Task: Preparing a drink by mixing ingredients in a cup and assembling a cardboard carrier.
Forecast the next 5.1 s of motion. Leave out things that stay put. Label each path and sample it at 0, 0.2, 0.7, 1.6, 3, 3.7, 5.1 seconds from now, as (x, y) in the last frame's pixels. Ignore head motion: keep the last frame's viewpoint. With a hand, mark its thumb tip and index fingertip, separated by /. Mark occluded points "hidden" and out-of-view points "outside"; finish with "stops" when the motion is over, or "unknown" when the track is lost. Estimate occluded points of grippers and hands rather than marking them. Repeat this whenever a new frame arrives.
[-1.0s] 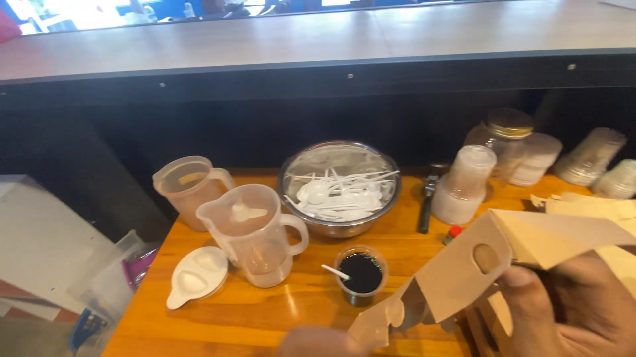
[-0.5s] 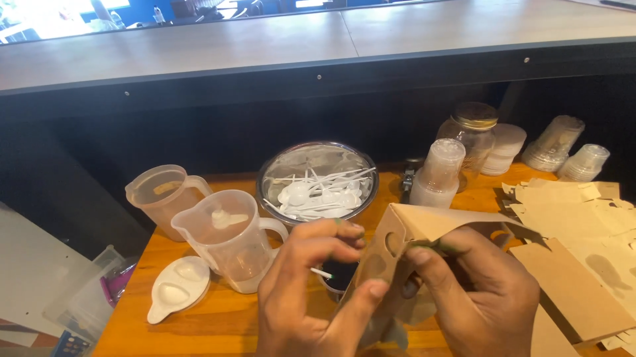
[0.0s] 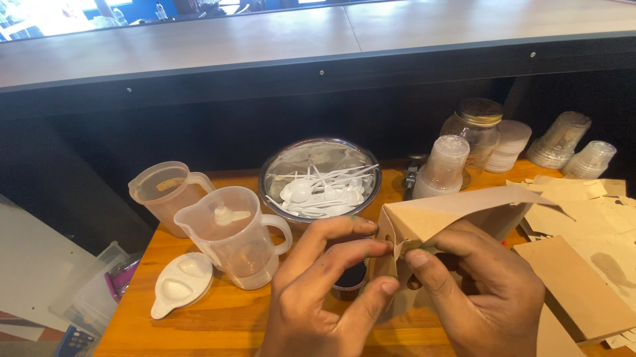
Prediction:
brown cardboard carrier box: (432, 238) (427, 241) (425, 242) (424, 249) (420, 233) (434, 244) (357, 248)
left hand: (391, 277)/(385, 245) (388, 277)/(386, 246) (372, 281)/(383, 253) (378, 270)/(374, 264) (388, 257)/(373, 243) (386, 272)/(377, 211) (384, 270)/(365, 268)
right hand: (414, 250)/(414, 255) (413, 253)/(417, 251) (408, 255)/(417, 256) (401, 264)/(402, 265) (405, 246)/(403, 231) (393, 265)/(384, 258) (426, 265)/(426, 257)

